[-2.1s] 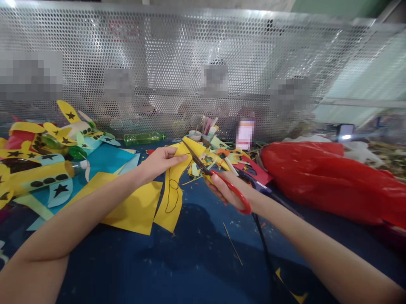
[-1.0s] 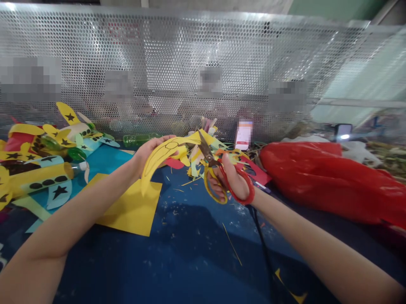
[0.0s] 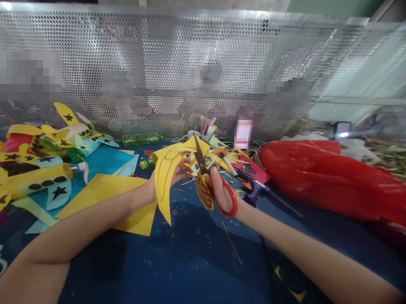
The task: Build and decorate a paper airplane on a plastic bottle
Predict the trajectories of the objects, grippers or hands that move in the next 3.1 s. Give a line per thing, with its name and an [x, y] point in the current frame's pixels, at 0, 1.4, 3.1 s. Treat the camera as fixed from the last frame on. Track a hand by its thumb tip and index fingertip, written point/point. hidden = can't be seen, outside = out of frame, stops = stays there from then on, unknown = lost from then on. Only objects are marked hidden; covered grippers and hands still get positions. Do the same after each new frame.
left hand: [182, 155]/[188, 154] [179, 150]/[197, 159] [169, 145]/[186, 158]

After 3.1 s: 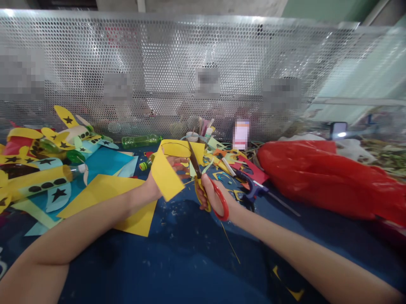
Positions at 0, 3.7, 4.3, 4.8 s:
yellow paper strip with propeller outline: [165, 155] [161, 147] [161, 145] [162, 143]
left hand: [167, 146]/[184, 159] [174, 152]/[173, 150] [174, 151]/[171, 148] [173, 150]/[169, 147]

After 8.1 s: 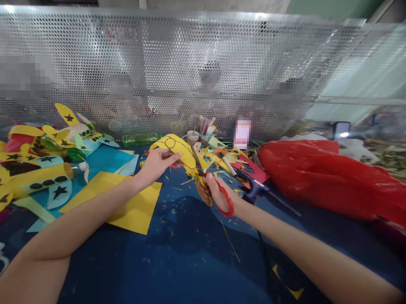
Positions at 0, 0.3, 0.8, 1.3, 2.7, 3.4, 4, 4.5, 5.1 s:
yellow paper strip with propeller outline: [171, 144] [171, 144] [171, 143] [171, 142] [172, 144] [177, 147] stops
left hand: [187, 154]/[182, 162] [184, 154]/[182, 160] [184, 154]/[182, 159] [184, 154]/[182, 157] [179, 148]/[179, 146] [185, 155]/[177, 148] [186, 157]/[178, 146] [186, 157]/[178, 146] [183, 152]/[178, 140]

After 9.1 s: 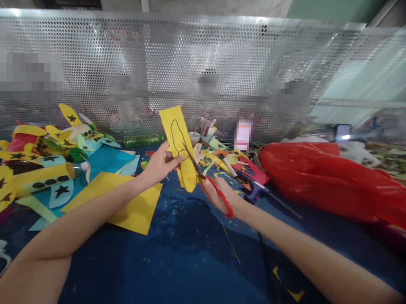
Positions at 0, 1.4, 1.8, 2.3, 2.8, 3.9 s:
left hand: [188, 155]/[182, 143] [191, 159]/[185, 147] [192, 161]/[184, 154] [194, 162]/[189, 160] [190, 159]/[185, 151] [189, 158]/[184, 145]
right hand: [200, 178]/[210, 194] [204, 177]/[201, 198] [207, 175]/[197, 195] [203, 174]/[202, 194] [201, 175]/[207, 193] [198, 176]/[208, 193]

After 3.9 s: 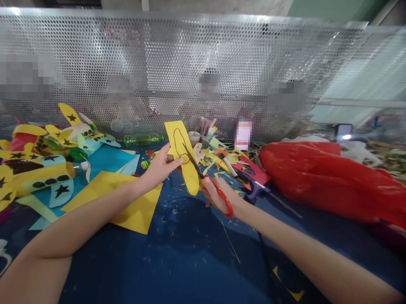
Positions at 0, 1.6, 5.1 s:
red and yellow scissors: [206, 180] [207, 178] [201, 188]
yellow paper strip with propeller outline: [183, 155] [181, 154] [175, 163]
left hand: [189, 157]/[185, 144] [186, 159]/[182, 153] [184, 164]/[181, 168]
right hand: [198, 176]/[209, 193] [202, 172]/[203, 194] [192, 182]/[192, 204]

